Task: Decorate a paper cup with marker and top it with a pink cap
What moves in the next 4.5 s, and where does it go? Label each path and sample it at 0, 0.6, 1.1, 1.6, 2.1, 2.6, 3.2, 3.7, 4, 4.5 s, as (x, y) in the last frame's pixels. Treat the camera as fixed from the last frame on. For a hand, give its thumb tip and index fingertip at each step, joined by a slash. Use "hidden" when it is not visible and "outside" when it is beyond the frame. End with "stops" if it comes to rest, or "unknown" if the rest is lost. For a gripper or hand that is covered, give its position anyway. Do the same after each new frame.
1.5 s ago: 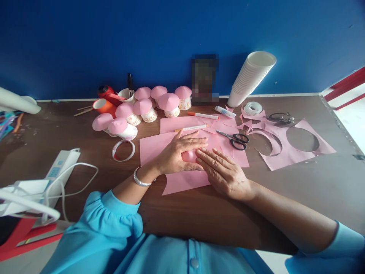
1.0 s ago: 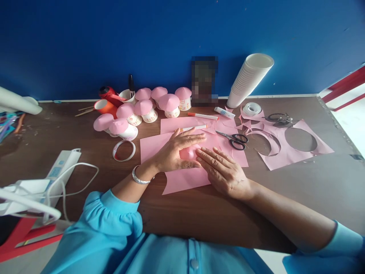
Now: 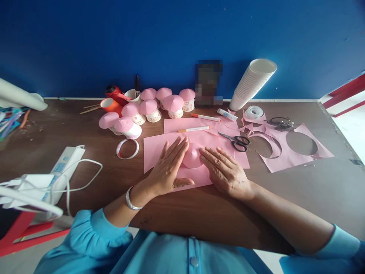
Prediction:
paper cup with pink cap: (192, 155) (192, 155) (192, 155) (191, 156) (192, 156) (175, 148) (161, 143) (160, 143) (152, 140) (149, 129)
left hand: (194, 187)/(187, 144) (183, 158)/(186, 136) (185, 157)/(189, 136) (189, 163)/(193, 137) (188, 175)/(182, 133) (183, 157)/(178, 143) (170, 150)/(164, 142) (169, 149)/(162, 141) (162, 145)/(152, 135) (156, 137)/(147, 132)
right hand: (211, 169)/(201, 158) (211, 169)/(200, 159) (212, 170)/(200, 160) (211, 169)/(200, 160) (215, 161)/(207, 146) (213, 155)/(204, 144) (221, 97)/(208, 86) (221, 97)/(210, 86) (211, 112)/(201, 105) (187, 147)/(186, 152)

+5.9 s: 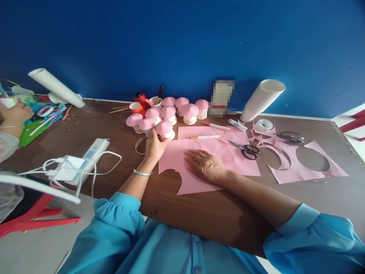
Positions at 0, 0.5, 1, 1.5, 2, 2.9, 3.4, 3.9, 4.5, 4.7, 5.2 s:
left hand: (168, 138)/(160, 127) (165, 141)/(161, 129) (164, 151)/(160, 137) (174, 163)/(175, 152) (175, 165)/(176, 153) (175, 165)/(177, 153) (175, 165)/(177, 153) (178, 165)/(179, 153) stops
right hand: (189, 166)/(183, 160) (189, 165)/(184, 160) (189, 165)/(184, 159) (187, 166)/(183, 159) (189, 166)/(184, 159) (190, 166)/(184, 159) (190, 167)/(184, 159) (193, 167)/(188, 160) (207, 148)/(203, 143) (209, 150)/(205, 137) (210, 130)/(219, 109)

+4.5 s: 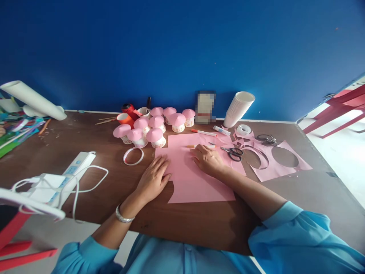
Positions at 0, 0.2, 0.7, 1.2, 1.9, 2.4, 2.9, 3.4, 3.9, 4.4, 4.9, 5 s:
white marker with tan cap: (195, 147) (195, 147) (195, 147) (195, 147) (195, 147) (195, 147) (195, 147) (200, 148) (196, 152) (204, 138) (210, 139) (210, 139)
left hand: (169, 173)/(171, 162) (169, 173)/(171, 161) (169, 173)/(170, 161) (169, 173)/(171, 161) (169, 173)/(171, 160) (169, 173)/(171, 161) (169, 174)/(172, 161) (175, 164)/(178, 158) (187, 155)/(189, 152) (188, 162)/(191, 154) (195, 172)/(201, 162) (195, 173)/(202, 162)
right hand: (196, 155)/(192, 150) (198, 156)/(193, 144) (198, 138)/(204, 118) (196, 150)/(197, 131) (200, 168)/(200, 168) (201, 167)/(201, 168) (205, 157)/(202, 156) (206, 150)/(203, 154) (199, 155)/(197, 157) (209, 142)/(205, 142) (203, 128)/(202, 115) (201, 132)/(201, 118)

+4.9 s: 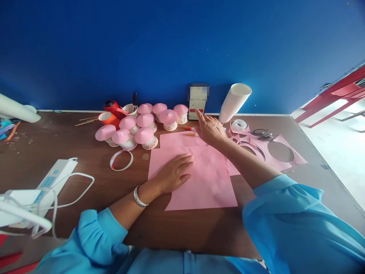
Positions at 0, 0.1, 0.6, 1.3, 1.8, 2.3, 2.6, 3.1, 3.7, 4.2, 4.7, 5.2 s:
thin white tape ring: (121, 160) (121, 160) (121, 160) (121, 160) (121, 160) (121, 160) (121, 160) (121, 160) (123, 160) (128, 162) (130, 161) (155, 155)
left hand: (190, 174)/(197, 162) (191, 174)/(197, 163) (189, 171)/(195, 160) (186, 200)/(189, 169) (193, 191)/(196, 160) (195, 187)/(195, 154) (202, 202)/(207, 170) (186, 194)/(190, 180) (130, 167)/(129, 162) (133, 169)/(133, 170) (133, 169)/(134, 170) (157, 168)/(158, 168)
right hand: (197, 126)/(196, 111) (195, 129)/(194, 114) (204, 154)/(199, 150) (200, 185)/(193, 168) (207, 186)/(201, 170) (211, 187)/(205, 170) (219, 177)/(211, 170) (205, 176)/(198, 165) (208, 175)/(200, 171) stops

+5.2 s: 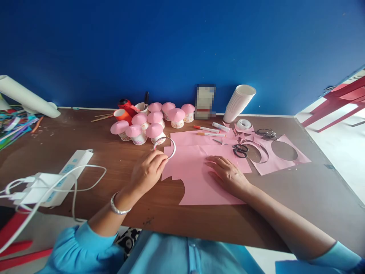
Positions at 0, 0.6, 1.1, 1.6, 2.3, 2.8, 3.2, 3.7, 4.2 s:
thin white tape ring: (164, 148) (172, 155) (173, 156) (179, 157) (179, 159) (180, 159) (176, 161) (180, 162) (180, 162)
large pink paper sheet with notched corner: (203, 174) (203, 174) (203, 174) (203, 174) (203, 174) (203, 174) (202, 173) (210, 175) (216, 176)
left hand: (165, 159)/(167, 159) (172, 164)/(173, 168) (172, 166)/(173, 169) (175, 169)/(179, 170) (168, 163)/(171, 162) (172, 164)/(173, 165) (169, 167)/(172, 168) (166, 167)/(171, 163) (170, 163)/(173, 162)
right hand: (211, 170)/(203, 164) (212, 170)/(204, 164) (212, 171)/(203, 165) (198, 162)/(195, 154) (201, 168)/(197, 165) (210, 178)/(206, 172) (210, 195)/(207, 184) (220, 202)/(215, 190) (227, 198)/(221, 188)

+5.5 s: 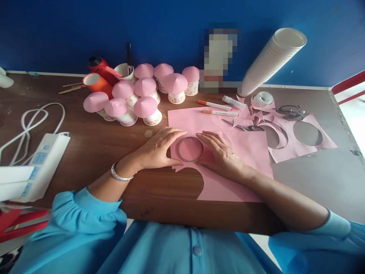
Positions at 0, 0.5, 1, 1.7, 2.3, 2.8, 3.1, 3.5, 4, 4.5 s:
white marker with tan cap: (220, 113) (220, 113) (220, 113) (220, 113) (220, 113) (220, 113) (217, 112) (218, 111) (214, 125) (214, 124)
right hand: (198, 158)/(196, 135) (232, 161)/(229, 145) (232, 161)/(231, 143) (250, 174)/(248, 160) (260, 129)/(253, 124) (242, 114)/(237, 109) (227, 115)/(223, 113) (226, 115)/(226, 115) (227, 123)/(227, 126) (228, 123)/(228, 126)

